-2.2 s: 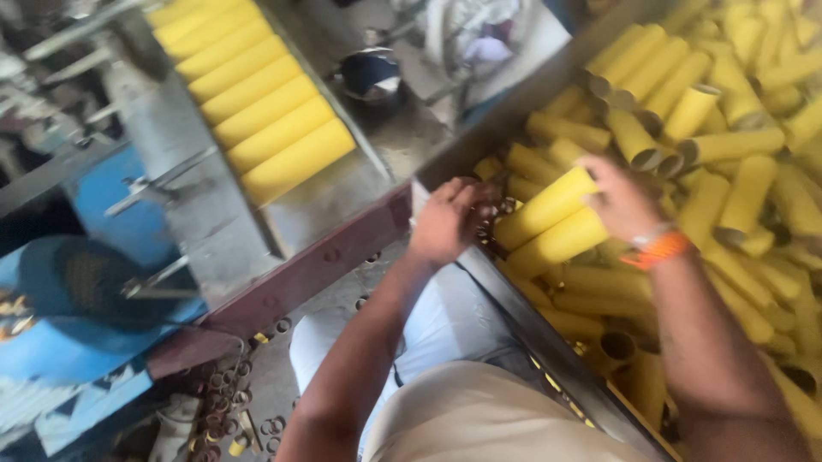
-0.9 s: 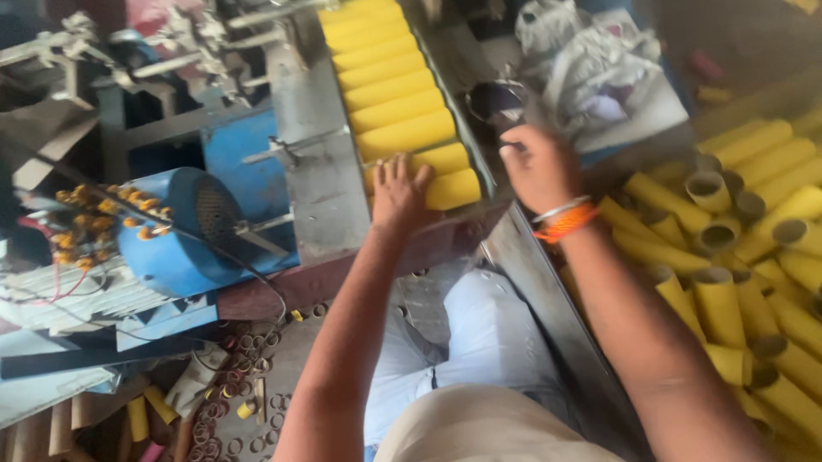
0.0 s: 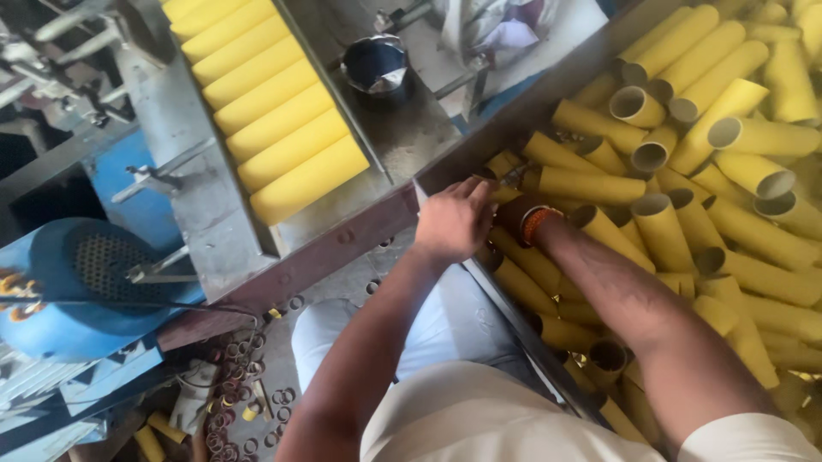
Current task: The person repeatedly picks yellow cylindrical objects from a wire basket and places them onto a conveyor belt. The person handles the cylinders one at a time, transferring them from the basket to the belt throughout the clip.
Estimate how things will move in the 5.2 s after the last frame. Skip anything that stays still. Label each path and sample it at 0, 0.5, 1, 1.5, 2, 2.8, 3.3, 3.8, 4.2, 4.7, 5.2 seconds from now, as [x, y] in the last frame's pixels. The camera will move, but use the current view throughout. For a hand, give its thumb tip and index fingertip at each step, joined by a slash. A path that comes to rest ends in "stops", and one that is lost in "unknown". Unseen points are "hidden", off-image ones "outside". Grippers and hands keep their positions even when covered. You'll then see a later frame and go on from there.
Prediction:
yellow cardboard tube: hidden [524, 227] [433, 208] [333, 202] [266, 142] stops
yellow cardboard tube: hidden [558, 244] [471, 257] [456, 247] [431, 237] [285, 161] stops
yellow cardboard tube: hidden hidden hidden hidden hidden hidden hidden hidden [487, 178] [318, 188] [266, 132]
yellow cardboard tube: hidden hidden hidden hidden hidden hidden hidden hidden [542, 216] [419, 213] [385, 226]
left hand: [491, 209]/[491, 186] [487, 238]/[485, 229] [388, 282]/[349, 249] [354, 221]/[331, 170] [426, 272]/[390, 204] [448, 225]/[444, 197] [484, 243]/[491, 223] [490, 248]/[489, 226] [431, 255]/[401, 215] [306, 208]/[296, 170] [406, 260]/[377, 208]
right hand: [508, 231]/[500, 228] [587, 200]/[559, 202] [567, 187]/[558, 172] [529, 194]/[526, 182] [476, 204]/[470, 192] [530, 201]/[527, 178] [481, 190]/[478, 178] [522, 180]/[513, 177] [592, 177]/[601, 139] [422, 172]/[432, 127] [394, 207]/[398, 182]

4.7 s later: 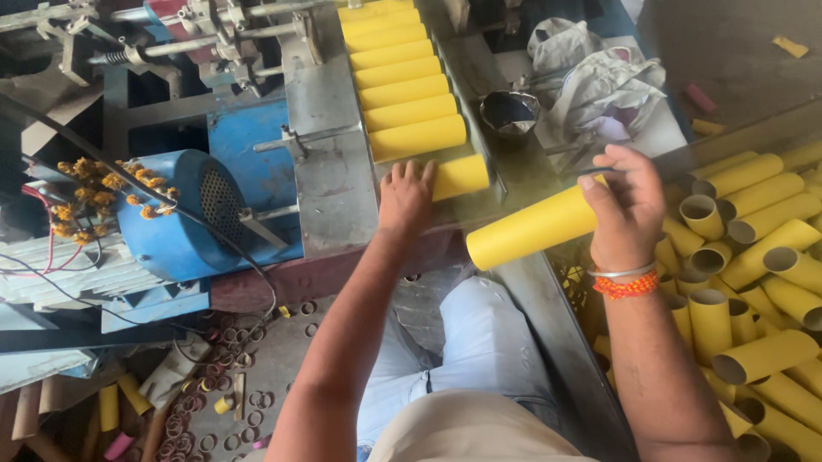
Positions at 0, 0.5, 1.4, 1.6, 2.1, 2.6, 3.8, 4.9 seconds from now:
yellow cardboard tube: [443, 180] [424, 121] stops
yellow cardboard tube: [537, 225] [494, 228] [419, 172] [416, 134] stops
yellow cardboard tube: hidden hidden hidden hidden hidden [576, 283] [459, 178] [413, 134]
yellow cardboard tube: hidden hidden hidden hidden hidden [594, 312] [448, 140] [462, 161]
left hand: [425, 193]/[433, 159] [525, 255]/[519, 204] [493, 195]/[497, 164] [575, 249]/[582, 228] [558, 264]/[585, 251] [576, 264]/[583, 252] [462, 192]/[435, 126] [421, 157]/[428, 120]
right hand: [584, 182]/[609, 150] [543, 204]/[553, 187] [621, 273]/[624, 264] [556, 296]/[553, 285] [528, 232]/[528, 229] [615, 277]/[615, 262] [487, 141]/[491, 127] [481, 165]/[468, 159]

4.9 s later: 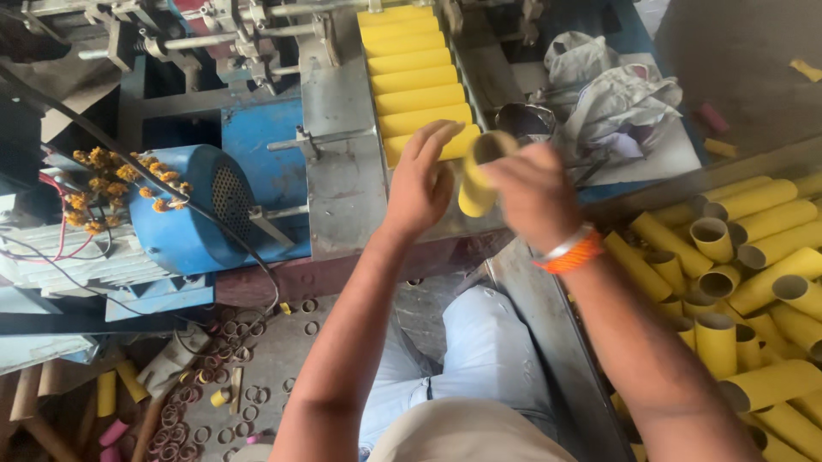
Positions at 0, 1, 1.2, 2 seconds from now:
yellow cardboard tube: [433, 145] [447, 102] stops
yellow cardboard tube: [483, 175] [450, 127] stops
left hand: [441, 169]/[450, 133] [478, 208]/[489, 192] [542, 268]/[553, 253] [561, 293]/[563, 279]
right hand: [501, 179]/[489, 173] [634, 272]/[639, 261] [617, 296]/[629, 283] [561, 254]/[559, 247]

